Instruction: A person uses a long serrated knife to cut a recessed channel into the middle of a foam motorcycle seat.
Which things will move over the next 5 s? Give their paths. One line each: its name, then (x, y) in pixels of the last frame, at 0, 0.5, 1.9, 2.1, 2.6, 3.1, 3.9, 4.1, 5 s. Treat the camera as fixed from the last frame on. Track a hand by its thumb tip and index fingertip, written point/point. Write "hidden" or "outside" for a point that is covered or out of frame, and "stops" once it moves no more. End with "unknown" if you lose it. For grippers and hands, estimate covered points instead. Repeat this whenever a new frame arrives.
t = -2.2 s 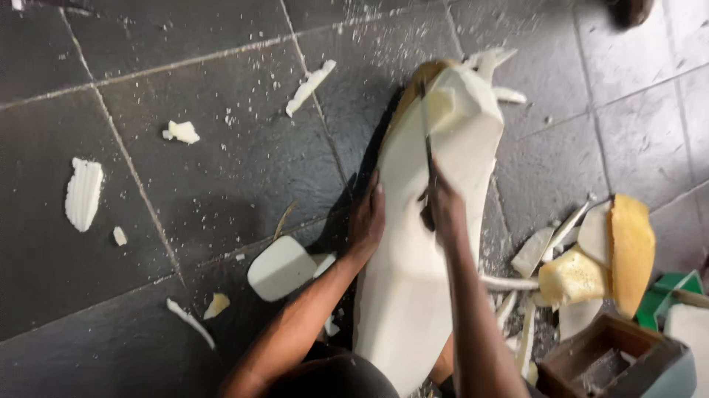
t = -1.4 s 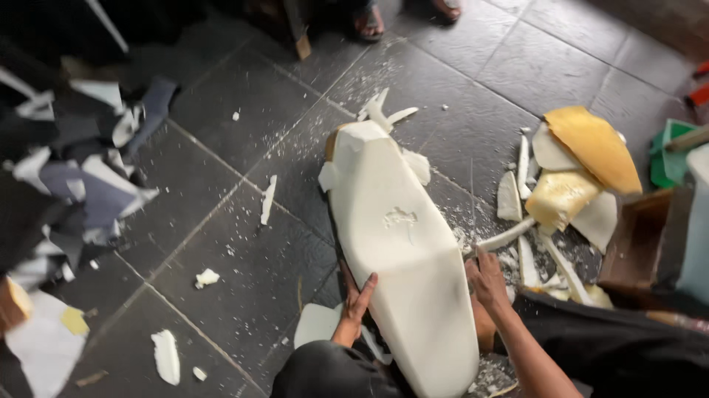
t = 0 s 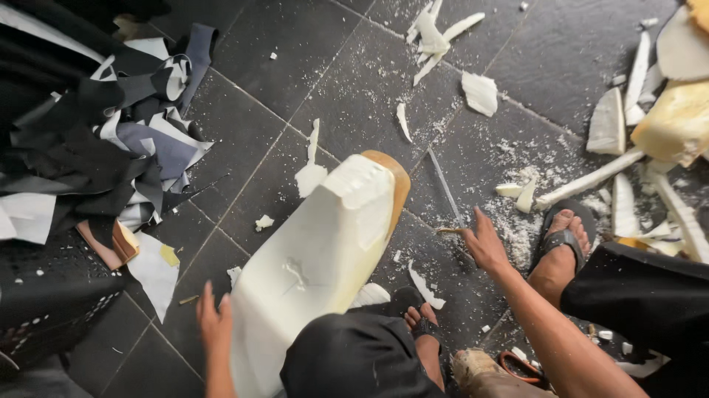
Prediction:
white foam motorcycle seat: (310, 271) (328, 262) (251, 292) (255, 288) (267, 276) (256, 279) (257, 255) (256, 253) (263, 248)
long serrated knife with black handle: (449, 199) (449, 199) (449, 199) (449, 199) (449, 199) (449, 199) (449, 199) (452, 210) (409, 217)
left hand: (229, 298)/(213, 285) (330, 169)/(312, 150) (226, 315)/(255, 323) (227, 319)/(251, 309) (231, 326)/(253, 313) (214, 279)/(186, 293) (338, 251)/(356, 219) (333, 252)/(354, 225) (334, 246)/(358, 215)
right hand: (464, 228)/(471, 206) (423, 231)/(425, 207) (664, 233)/(618, 187) (670, 286)/(609, 230) (584, 282)/(540, 235) (376, 231)/(394, 204) (453, 251)/(462, 221) (467, 243)/(465, 235) (450, 235)/(436, 219)

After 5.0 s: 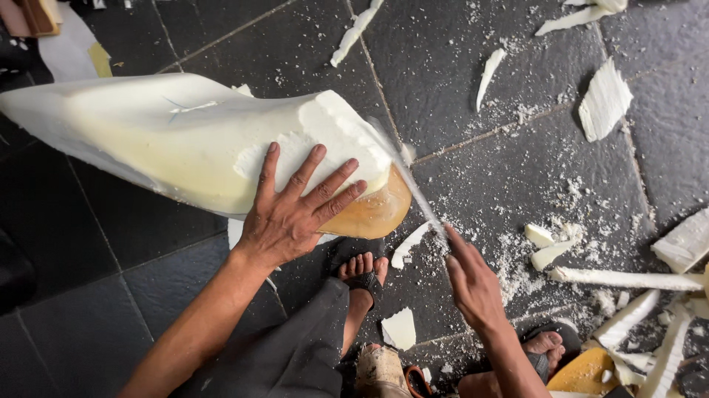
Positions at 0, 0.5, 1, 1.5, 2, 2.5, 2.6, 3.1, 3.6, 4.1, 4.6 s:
white foam motorcycle seat: (211, 149) (213, 148) (206, 158) (227, 185) (260, 159) (344, 100) (357, 94) (359, 105) (362, 107) (363, 97) (365, 95)
long serrated knife with black handle: (419, 197) (364, 153) (411, 206) (447, 177) (475, 148) (561, 164) (582, 170) (579, 110) (540, 76) (536, 65) (537, 63)
left hand: (310, 199)/(365, 180) (315, 204)/(366, 183) (314, 211)/(360, 200) (327, 276)/(326, 251) (104, 216)/(137, 199) (238, 165)/(263, 153) (268, 179)/(300, 187) (391, 73)/(376, 30) (396, 88)/(379, 44) (391, 49)/(377, 12) (391, 48)/(377, 10)
right hand: (454, 255)/(449, 223) (422, 234)/(404, 201) (441, 252)/(437, 221) (409, 221)/(418, 197) (441, 194)/(453, 168) (517, 231)/(539, 201) (540, 241)/(569, 205) (589, 188)/(606, 149) (562, 141)/(569, 105) (556, 125)/(566, 83) (559, 141)/(558, 101)

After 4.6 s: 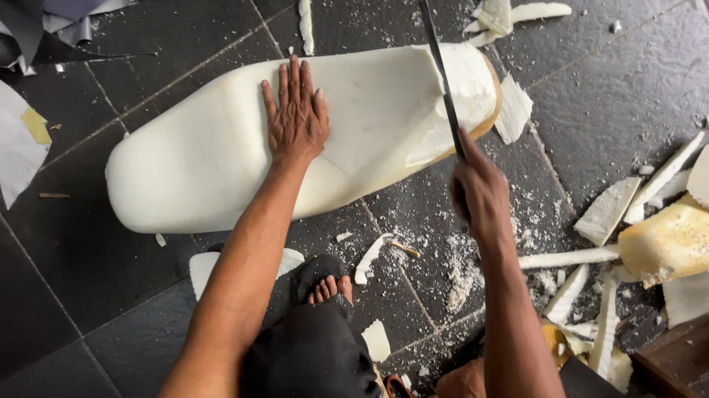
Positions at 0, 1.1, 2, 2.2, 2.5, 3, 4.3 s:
white foam motorcycle seat: (305, 138) (316, 122) (321, 120) (313, 125) (319, 119) (317, 124) (325, 119)
long serrated knife with black handle: (446, 97) (450, 85) (436, 109) (426, 104) (431, 106) (422, 139) (390, 130)
left hand: (321, 96)/(304, 65) (341, 79)/(320, 49) stops
right hand: (464, 166)/(460, 131) (461, 146)/(461, 115) (439, 162)/(445, 132) (437, 148)/(445, 123) (440, 161)/(444, 157) (435, 176)/(436, 181) (403, 167)/(405, 172)

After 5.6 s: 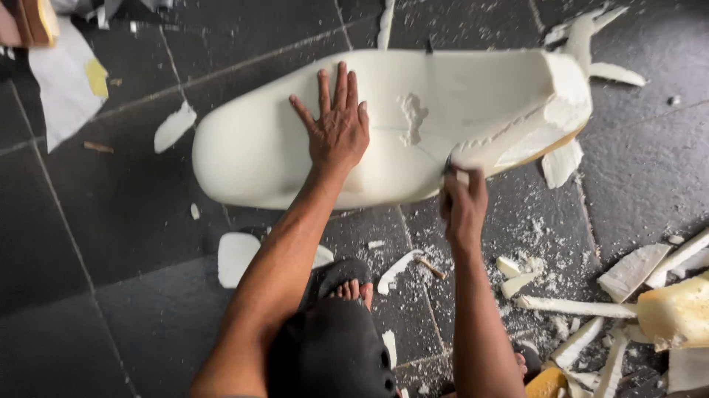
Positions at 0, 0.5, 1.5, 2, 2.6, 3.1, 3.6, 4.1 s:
white foam motorcycle seat: (390, 127) (392, 124) (396, 119) (390, 123) (406, 118) (403, 117) (397, 116) (391, 128)
long serrated knife with black handle: (446, 155) (440, 164) (437, 156) (427, 160) (432, 164) (423, 155) (415, 157) (407, 170)
left hand: (369, 103)/(356, 70) (368, 101)/(356, 68) (360, 92)/(343, 60) (363, 93)/(345, 60) (365, 97)/(349, 62) (354, 94)/(341, 64) (350, 100)/(333, 68) (353, 104)/(337, 72)
right hand: (455, 179)/(455, 175) (445, 196)/(445, 189) (439, 195)/(441, 197) (440, 183)/(436, 185) (429, 195)/(428, 195) (427, 182)/(427, 183) (420, 198)/(421, 197) (419, 188)/(418, 185)

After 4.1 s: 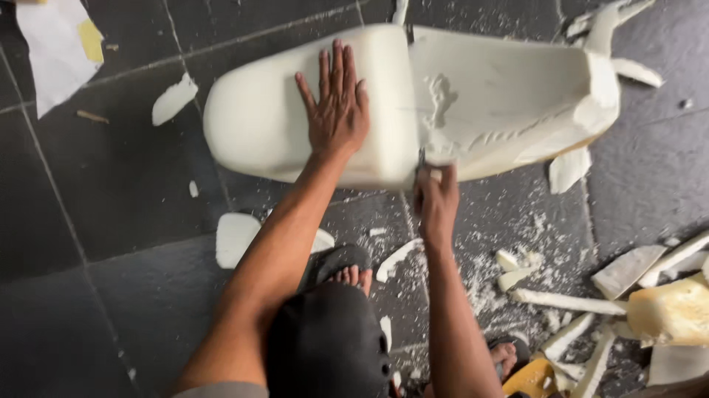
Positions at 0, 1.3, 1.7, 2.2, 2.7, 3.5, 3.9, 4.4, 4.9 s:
white foam motorcycle seat: (408, 107) (418, 105) (424, 103) (430, 94) (424, 104) (426, 101) (410, 114) stops
long serrated knife with black handle: (422, 153) (411, 157) (409, 155) (407, 156) (399, 165) (406, 173) (489, 255) (683, 292) (632, 262)
large curved white foam slab: hidden hidden hidden hidden hidden hidden (483, 108) (486, 113) (418, 349)
left hand: (370, 79)/(355, 42) (373, 77)/(357, 40) (370, 80)/(357, 41) (371, 78)/(357, 40) (367, 76)/(355, 38) (362, 72)/(349, 40) (358, 82)/(341, 45) (409, 182)/(415, 170) (372, 167)/(375, 128)
right hand: (433, 172)/(432, 170) (420, 174)/(419, 175) (413, 181)/(411, 184) (408, 191)/(408, 196) (408, 191)/(409, 195) (417, 208)/(419, 208) (508, 308)/(505, 300) (645, 384)/(664, 356) (599, 333)/(617, 311)

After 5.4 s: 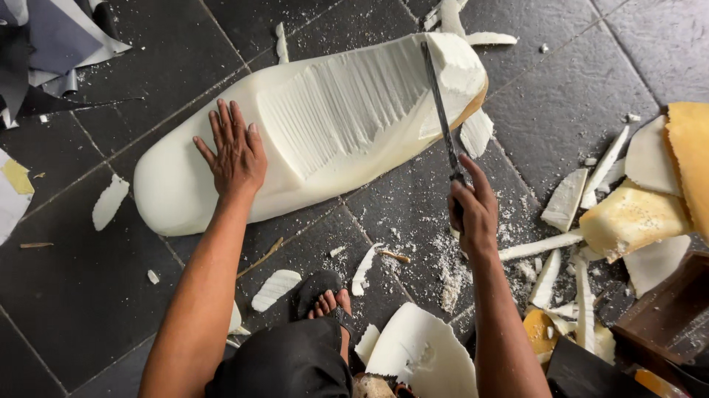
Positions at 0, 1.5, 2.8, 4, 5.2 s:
white foam motorcycle seat: (312, 133) (319, 129) (318, 129) (322, 124) (327, 123)
long serrated knife with black handle: (444, 127) (421, 111) (391, 141) (370, 158) (334, 134)
right hand: (458, 183)/(464, 158) (430, 163)/(433, 141) (403, 192)/(406, 167) (381, 212)/(385, 183) (356, 195)/(357, 171)

